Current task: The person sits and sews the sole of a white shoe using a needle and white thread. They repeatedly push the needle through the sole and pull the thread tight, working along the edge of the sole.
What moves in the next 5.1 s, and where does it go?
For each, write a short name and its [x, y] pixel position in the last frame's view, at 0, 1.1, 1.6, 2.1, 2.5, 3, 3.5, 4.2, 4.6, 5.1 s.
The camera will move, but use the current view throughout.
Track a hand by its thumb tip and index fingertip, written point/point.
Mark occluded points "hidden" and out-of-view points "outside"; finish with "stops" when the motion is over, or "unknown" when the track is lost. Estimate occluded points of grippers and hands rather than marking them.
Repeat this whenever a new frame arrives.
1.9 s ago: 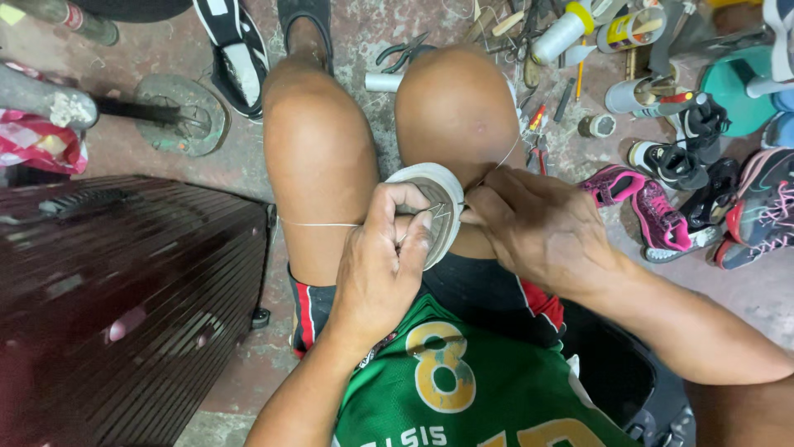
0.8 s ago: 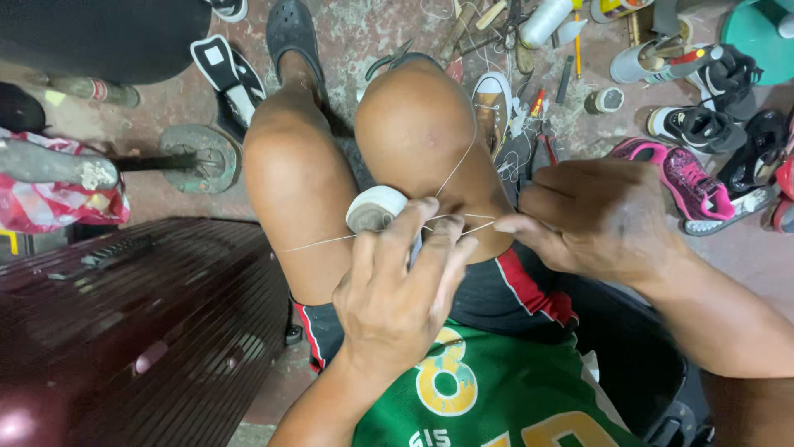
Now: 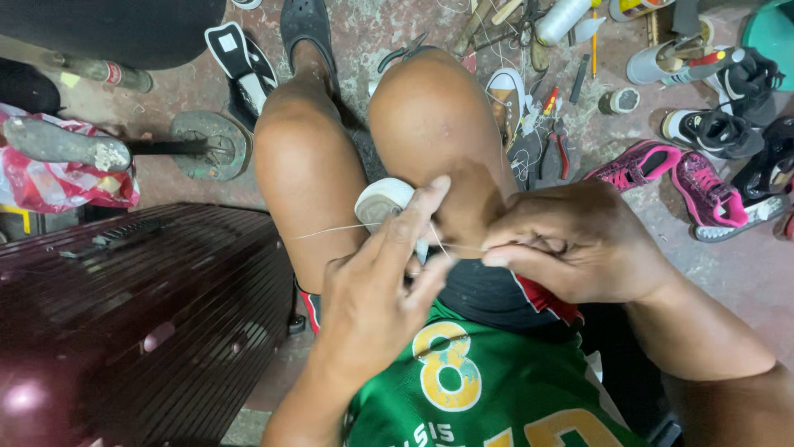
white-soled shoe: [387, 209] [388, 222] [380, 227] [380, 221] [385, 223] [387, 221] [386, 222] [385, 218] [392, 218] [395, 207]
stitching awl with wooden handle: [491, 251] [472, 244] [441, 229] [445, 221] [446, 222] [447, 225] [478, 238] [443, 204] [464, 197] [495, 186]
white thread: [444, 243] [432, 227] [364, 248] [365, 234] [369, 234] [397, 225] [385, 236] [355, 229] [442, 217] [393, 218]
left hand: [445, 268]/[429, 182] [401, 266]/[372, 211] [286, 279]/[320, 280] [300, 260]/[264, 297] [277, 256]/[261, 255] [378, 231]/[354, 270] [384, 231]/[333, 267] [284, 225]/[291, 248] [396, 234]/[366, 229] [407, 217]/[328, 241]
right hand: [484, 256]/[483, 238] [489, 222]/[465, 186] [394, 249]/[393, 201] [397, 238]/[395, 203] [401, 239]/[400, 203] [405, 245]/[405, 207] [451, 293]/[446, 174] [405, 247]/[404, 175] [498, 193]/[509, 204] [481, 196]/[490, 212]

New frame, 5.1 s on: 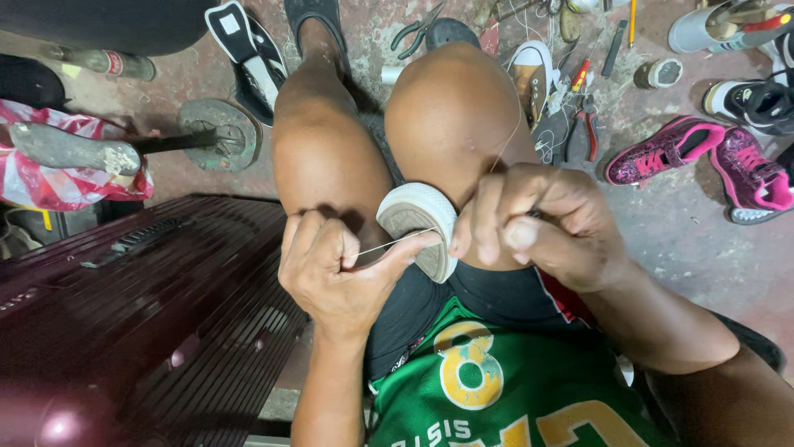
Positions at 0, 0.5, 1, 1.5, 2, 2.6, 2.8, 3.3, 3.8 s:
white-soled shoe: [418, 227] [426, 231] [432, 254] [422, 257] [426, 256] [437, 245] [438, 252] [435, 254] [443, 264]
stitching awl with wooden handle: [531, 216] [537, 222] [574, 249] [464, 274] [467, 271] [486, 244] [503, 242] [504, 238] [550, 218]
white thread: [416, 236] [470, 221] [477, 228] [477, 228] [477, 228] [477, 228] [477, 228] [477, 228] [417, 276]
left hand: [431, 235]/[349, 267] [460, 274]/[383, 205] [460, 280]/[408, 207] [453, 283]/[397, 217] [460, 294]/[403, 213] [463, 274]/[414, 202] [464, 277]/[414, 207] [461, 280]/[412, 213] [316, 306]/[332, 307]
right hand: [515, 229]/[524, 242] [553, 179]/[518, 202] [589, 237]/[552, 227] [490, 283]/[462, 262] [498, 281]/[465, 259] [500, 252]/[480, 239] [500, 246]/[489, 240] [490, 249]/[481, 243] [519, 232]/[522, 233]

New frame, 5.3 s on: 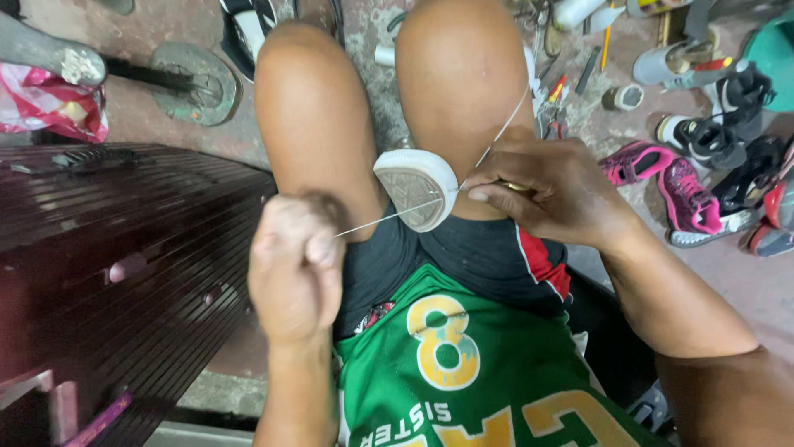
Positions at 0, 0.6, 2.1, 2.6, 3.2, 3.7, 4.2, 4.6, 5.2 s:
white-soled shoe: [416, 189] [399, 183] [394, 162] [411, 173] [400, 180] [395, 180] [407, 181] [411, 191] [385, 185]
stitching awl with wooden handle: [504, 185] [447, 195] [494, 204] [477, 196] [459, 209] [455, 213] [452, 218] [449, 222] [440, 210]
white thread: [387, 217] [384, 206] [458, 187] [447, 179] [443, 214] [458, 215] [476, 238] [450, 195] [378, 196]
left hand: [300, 210]/[310, 227] [403, 207]/[395, 194] [468, 214]/[450, 175] [414, 196]/[412, 180] [467, 240]/[420, 139] [469, 241]/[424, 133] [464, 235]/[411, 127] [434, 237]/[410, 159] [353, 219]/[352, 201]
right hand: [477, 194]/[471, 182] [446, 202]/[445, 186] [494, 213]/[547, 195] [453, 228]/[451, 173] [468, 196]/[466, 189] unknown

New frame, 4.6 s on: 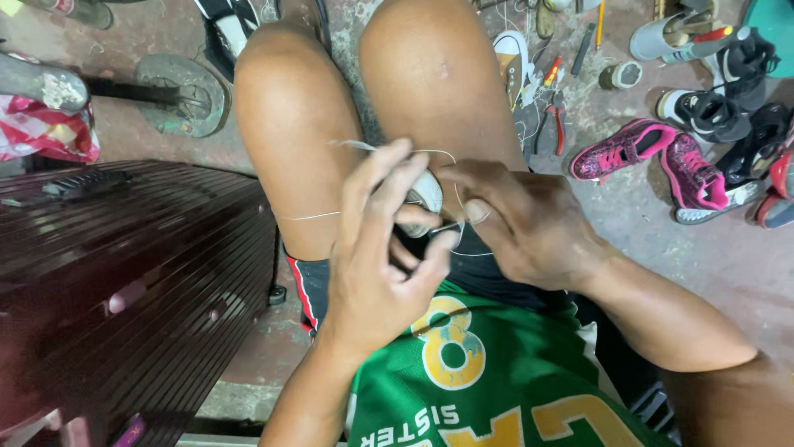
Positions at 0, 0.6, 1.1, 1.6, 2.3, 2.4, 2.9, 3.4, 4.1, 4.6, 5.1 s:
white-soled shoe: [417, 199] [389, 192] [395, 180] [398, 190] [387, 193] [386, 192] [390, 185] [406, 184] [416, 179] [422, 189] [415, 162]
stitching awl with wooden handle: [457, 223] [447, 211] [459, 198] [491, 211] [435, 214] [468, 220] [496, 203] [555, 163] [524, 122] [561, 171] [542, 191]
white thread: [457, 199] [389, 205] [346, 225] [379, 208] [408, 216] [413, 218] [407, 196] [470, 174] [470, 182] [482, 191] [466, 191]
left hand: [444, 242]/[414, 166] [360, 229]/[358, 211] [251, 252]/[231, 295] [352, 232]/[318, 194] [375, 213]/[350, 255] [375, 212]/[351, 251] [355, 182]/[342, 215] [411, 205]/[387, 196] [427, 205]/[365, 220] [439, 216]/[402, 135] [411, 197]/[378, 197]
right hand: [484, 206]/[469, 166] [408, 220]/[411, 166] [412, 210]/[412, 172] [469, 252]/[465, 145] [431, 219]/[433, 207] [441, 228]/[446, 215] [456, 214]/[459, 212] [564, 133]/[548, 143] [500, 130]/[509, 149] [549, 144]/[542, 169] [529, 183]/[513, 172]

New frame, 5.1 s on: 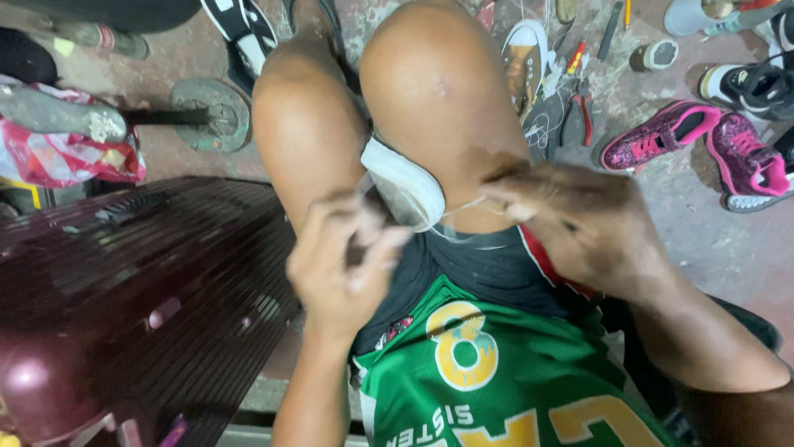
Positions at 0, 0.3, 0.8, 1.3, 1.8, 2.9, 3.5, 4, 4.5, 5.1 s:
white-soled shoe: [403, 185] [403, 185] [405, 186] [403, 177] [397, 184] [394, 172] [396, 175] [396, 166] [362, 164] [384, 173]
stitching awl with wooden handle: [533, 209] [473, 218] [468, 215] [453, 204] [453, 205] [467, 186] [475, 183] [479, 166] [427, 168] [472, 166]
white thread: [457, 212] [355, 214] [407, 216] [417, 212] [420, 219] [435, 213] [413, 218] [407, 201] [341, 197] [301, 242]
left hand: [403, 220]/[370, 223] [273, 236]/[247, 231] [419, 226]/[391, 206] [431, 217]/[391, 204] [403, 219]/[383, 216] [419, 212]/[376, 200] [417, 224]/[369, 209] [424, 209]/[372, 181] [379, 204]/[326, 188] [218, 245]/[247, 238]
right hand: [520, 201]/[503, 190] [485, 228]/[459, 206] [482, 224]/[453, 203] [489, 226]/[463, 195] [485, 203]/[455, 192] [447, 197]/[441, 192] [442, 194]/[442, 188] [443, 179]/[446, 177] [387, 183]/[400, 177] [443, 171]/[443, 171]

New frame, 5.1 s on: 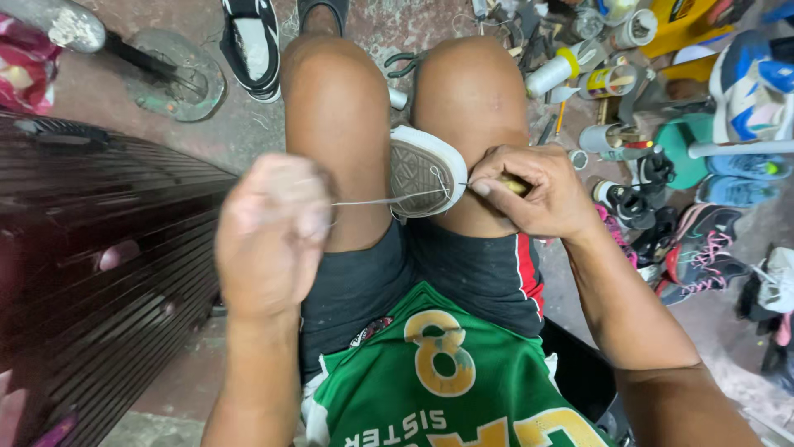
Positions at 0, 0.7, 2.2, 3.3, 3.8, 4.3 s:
white-soled shoe: [424, 173] [429, 174] [447, 185] [452, 193] stops
stitching awl with wooden handle: [509, 185] [482, 196] [549, 217] [484, 220] [698, 269] [636, 252]
white thread: [387, 200] [344, 199] [500, 205] [442, 195] [492, 205] [418, 189]
left hand: [300, 180]/[325, 183] [434, 202]/[430, 190] [480, 247]/[464, 196] [414, 138]/[421, 96] [413, 166]/[435, 114] [402, 171]/[424, 127]
right hand: [481, 184]/[481, 184] [475, 195]/[478, 192] [548, 218]/[588, 235] [464, 219]/[473, 210] [724, 251]/[705, 249] [743, 169]/[770, 132]

